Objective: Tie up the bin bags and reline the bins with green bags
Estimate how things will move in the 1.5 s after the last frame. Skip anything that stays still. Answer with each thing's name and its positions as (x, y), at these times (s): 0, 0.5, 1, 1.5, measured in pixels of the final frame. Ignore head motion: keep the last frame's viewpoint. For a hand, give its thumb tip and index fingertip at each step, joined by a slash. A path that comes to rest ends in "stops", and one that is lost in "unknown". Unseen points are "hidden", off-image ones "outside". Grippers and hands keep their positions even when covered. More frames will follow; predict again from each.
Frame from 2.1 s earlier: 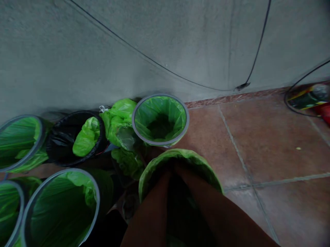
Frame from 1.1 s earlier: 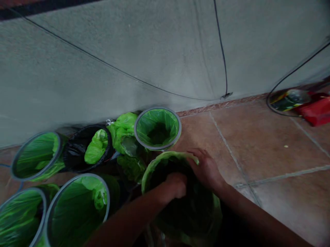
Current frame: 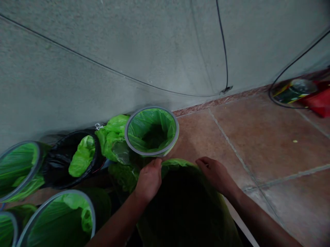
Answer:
green bag lining a rimless bin: (186, 209) (185, 209) (186, 211) (181, 214)
left hand: (158, 166)/(162, 168) (170, 164)/(169, 166) (165, 166)/(167, 162) (149, 175)/(154, 166)
right hand: (198, 160)/(196, 166) (188, 166)/(180, 161) (190, 167)/(184, 163) (177, 173)/(172, 167)

